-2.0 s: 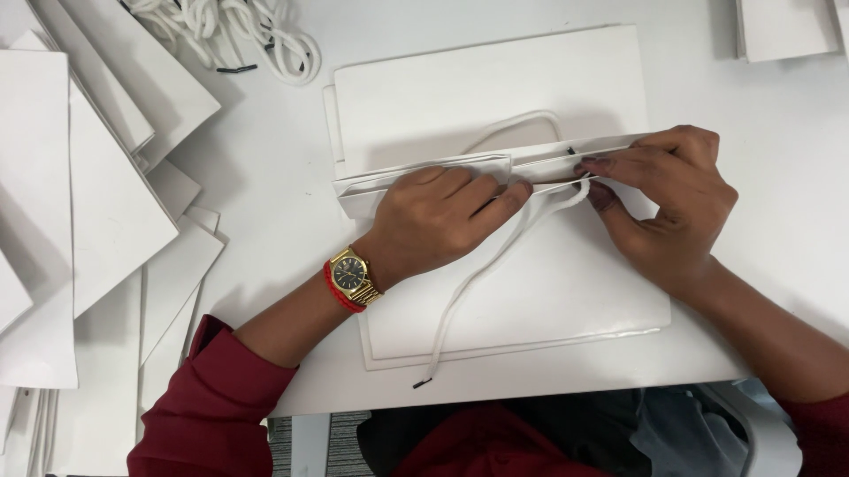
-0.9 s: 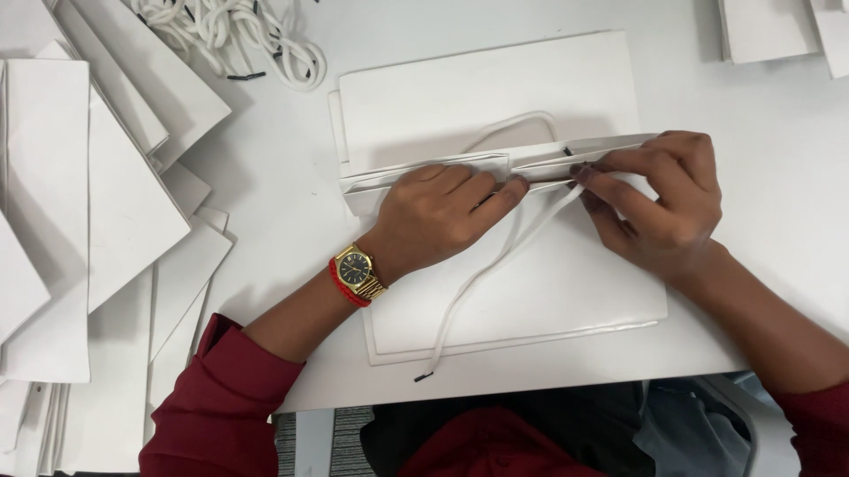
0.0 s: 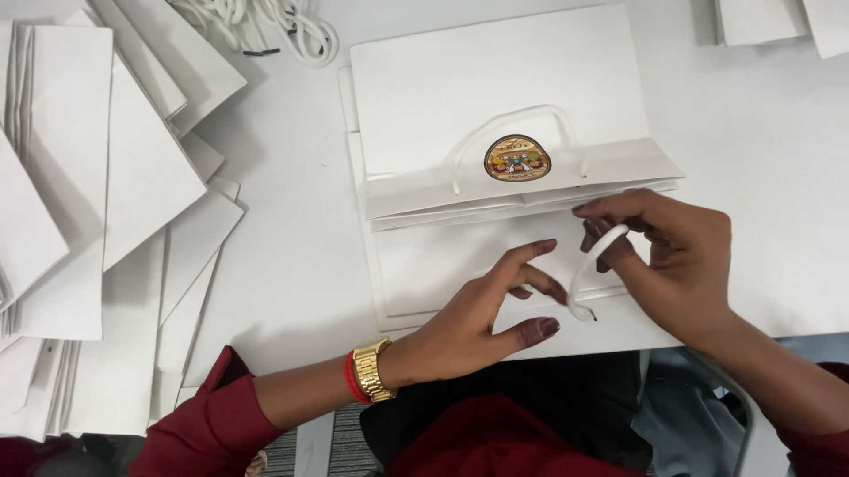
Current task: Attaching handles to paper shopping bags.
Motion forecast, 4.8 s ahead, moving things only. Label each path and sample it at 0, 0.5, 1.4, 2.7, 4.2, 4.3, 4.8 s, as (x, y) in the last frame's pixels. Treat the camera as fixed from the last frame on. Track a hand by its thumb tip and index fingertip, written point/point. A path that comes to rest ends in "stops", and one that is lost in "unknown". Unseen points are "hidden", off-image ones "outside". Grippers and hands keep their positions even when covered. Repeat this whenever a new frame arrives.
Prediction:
white paper bag with round logo: (511, 133) (511, 133) (511, 133) (500, 139) (523, 102) (523, 100) (526, 109)
white cord handle with black tips: (608, 241) (625, 246) (594, 252) (531, 258) (572, 183) (577, 186) (546, 231)
left hand: (553, 329)/(556, 241) (542, 302)/(542, 304) (511, 318)/(527, 302) (430, 256)/(437, 237) (448, 149)/(459, 128) (449, 151)/(461, 129) (459, 168)/(459, 147)
right hand: (607, 236)/(589, 210) (636, 243)/(628, 222) (605, 267)/(598, 241) (480, 273)/(464, 277) (484, 159)/(476, 146) (478, 159)/(471, 150) (474, 177)/(486, 154)

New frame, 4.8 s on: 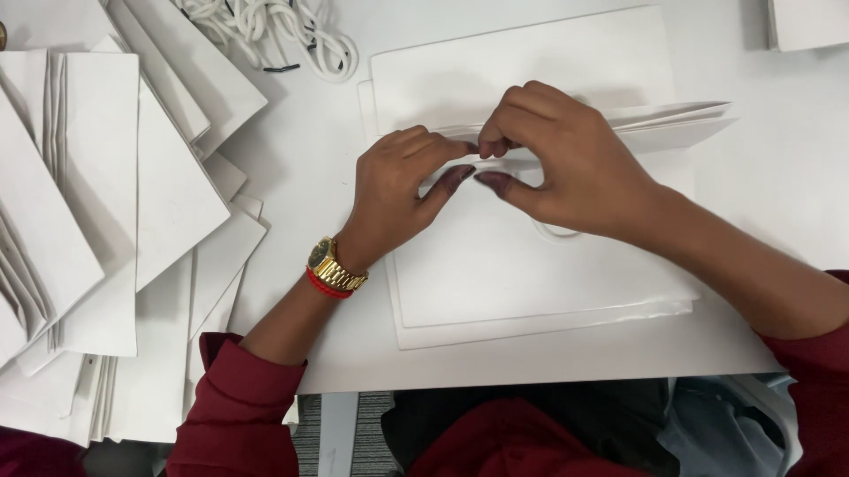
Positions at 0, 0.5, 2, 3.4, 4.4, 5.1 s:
white paper bag with round logo: (537, 113) (536, 126) (564, 132) hidden hidden hidden
white cord handle with black tips: (557, 233) (567, 258) (536, 281) hidden hidden hidden
white paper bag with round logo: (541, 249) (541, 249) (541, 249) (523, 197) (523, 196) (523, 183)
white cord handle with black tips: hidden hidden hidden hidden (328, 19) (445, 107)
left hand: (470, 173)/(469, 152) (483, 180)/(474, 180) (473, 169)/(494, 140) (531, 245)/(536, 198) (342, 69)/(341, 60) (520, 190)/(534, 170)
right hand: (484, 181)/(495, 159) (501, 177)/(496, 158) (477, 284)/(517, 290) (721, 91)/(720, 53) (516, 197)/(503, 182) (659, 174)/(653, 148)

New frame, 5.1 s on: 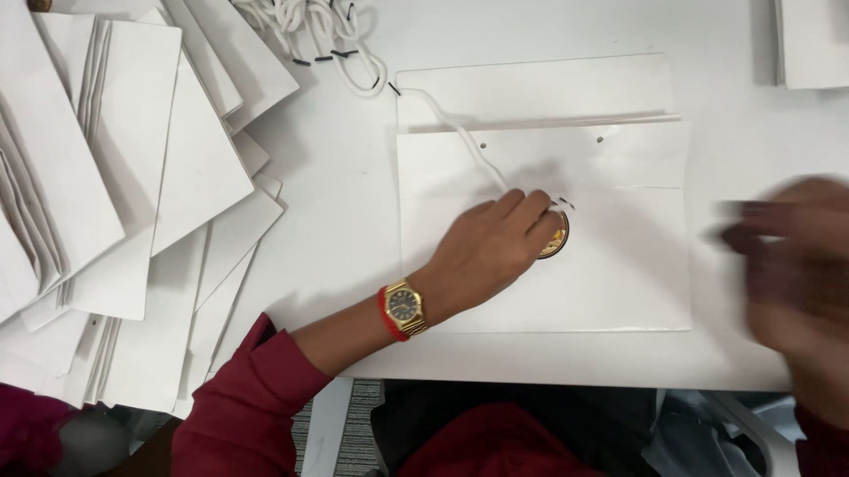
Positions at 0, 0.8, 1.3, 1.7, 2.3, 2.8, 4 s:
white paper bag with round logo: (544, 228) (554, 214) (547, 243) (552, 217) (554, 228) (539, 240) (555, 239)
white cord handle with black tips: (472, 146) (495, 141) (485, 168) (495, 142) (497, 154) (480, 165) (608, 280)
left hand: (536, 232)/(552, 215) (543, 223)/(567, 207) (533, 254)/(557, 240) (550, 230)/(567, 216) (546, 242)/(571, 227) (524, 217)/(529, 194) (533, 183)/(555, 164)
right hand: (671, 232)/(668, 208) (772, 286)/(772, 268) (793, 243)/(799, 225) unknown

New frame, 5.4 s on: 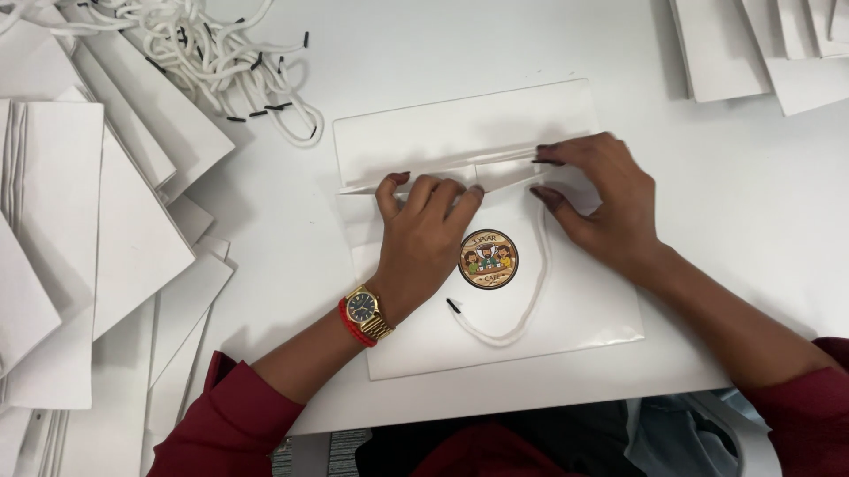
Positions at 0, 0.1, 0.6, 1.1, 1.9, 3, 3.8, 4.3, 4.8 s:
white paper bag with round logo: (491, 258) (490, 257) (486, 255) (485, 256) (486, 260) (491, 262) (493, 275) stops
white cord handle with black tips: (539, 291) (538, 287) (546, 297) (512, 256) (483, 281) (484, 284) (487, 298) stops
left hand: (462, 209)/(477, 191) (462, 199)/(474, 176) (459, 194)/(455, 168) (439, 200)/(420, 172) (407, 189)/(419, 176) (405, 194)/(422, 184) (437, 204)/(432, 191) stops
right hand: (540, 190)/(545, 162) (548, 180)/(562, 158) (517, 238)/(510, 212) (464, 321)/(444, 292) (448, 196)/(439, 178) (427, 195)/(425, 174) (454, 194)/(448, 188) (446, 188)/(445, 185) (450, 194)/(444, 182)

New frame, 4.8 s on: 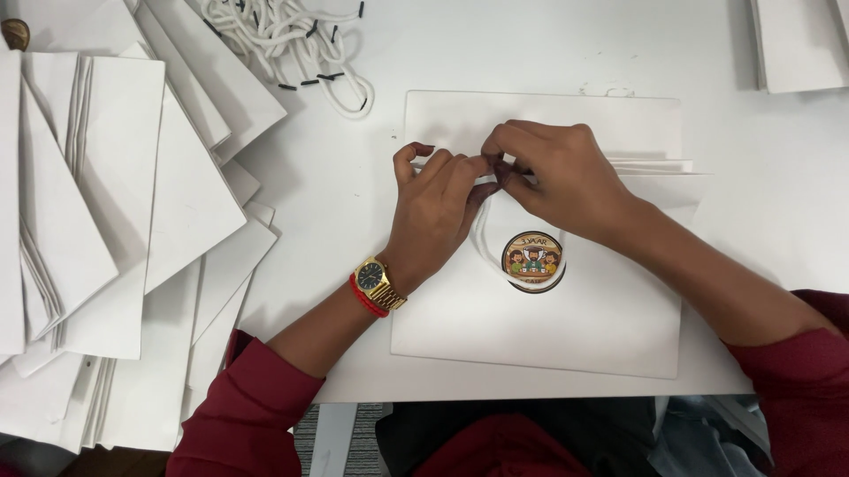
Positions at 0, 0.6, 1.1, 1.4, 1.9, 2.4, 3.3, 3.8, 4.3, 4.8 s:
white paper bag with round logo: (536, 261) (535, 262) (537, 263) (532, 253) (545, 201) (526, 151) (508, 172) (508, 172) (505, 167) (519, 158)
white cord handle with black tips: (531, 286) (527, 284) (506, 275) (512, 276) (510, 224) (529, 106) stops
white cord handle with black tips: hidden hidden hidden hidden hidden (323, 65) (586, 260) (589, 260) (567, 257) (559, 282)
left hand: (489, 183)/(484, 167) (461, 180)/(478, 148) (462, 178)/(482, 166) (481, 184)/(494, 179) (358, 93)/(360, 64) (310, 81)/(311, 74) (546, 272)/(547, 262) (516, 316)/(537, 283) (498, 298)/(516, 260) (504, 199)/(532, 172)
right hand: (501, 172)/(497, 159) (506, 209)/(489, 191) (496, 271)/(472, 256) (552, 226)/(540, 186) (609, 179)/(621, 141) (592, 233)/(574, 177) (618, 276)/(605, 237) (680, 266)/(664, 254) (570, 306)/(566, 299) (607, 221)/(602, 219)

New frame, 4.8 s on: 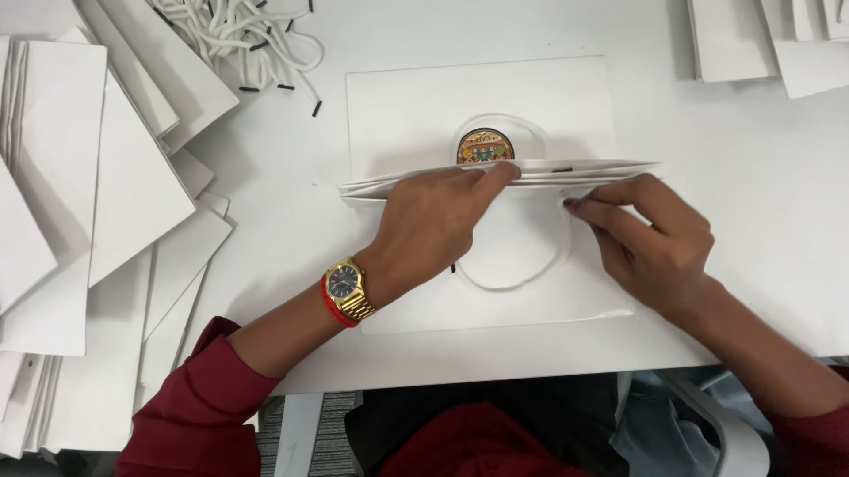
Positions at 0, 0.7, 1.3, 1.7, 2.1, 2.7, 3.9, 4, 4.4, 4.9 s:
white paper bag with round logo: (491, 156) (488, 140) (489, 140) (490, 139) (495, 141) (492, 143) (485, 155) (487, 154) stops
white cord handle with black tips: (533, 278) (529, 278) (531, 278) (536, 278) (537, 278) (529, 313) (466, 266) (465, 262) (467, 254) (491, 266)
left hand: (477, 197)/(504, 169) (501, 191)/(493, 182) (494, 196)/(499, 196) (497, 195)/(502, 194) (507, 195)/(504, 190) (504, 186)/(498, 181) (424, 195)/(431, 194) (423, 193)/(433, 190) (428, 195)/(444, 185) (446, 211)/(439, 204)
right hand: (578, 218)/(573, 216) (550, 187)/(559, 190) (562, 181)/(565, 167) (570, 189)/(567, 176) (580, 191)/(578, 174) (545, 256)/(542, 252) (456, 219)/(459, 220) (452, 211)/(457, 214) (456, 207)/(451, 201) (479, 199)/(468, 186)

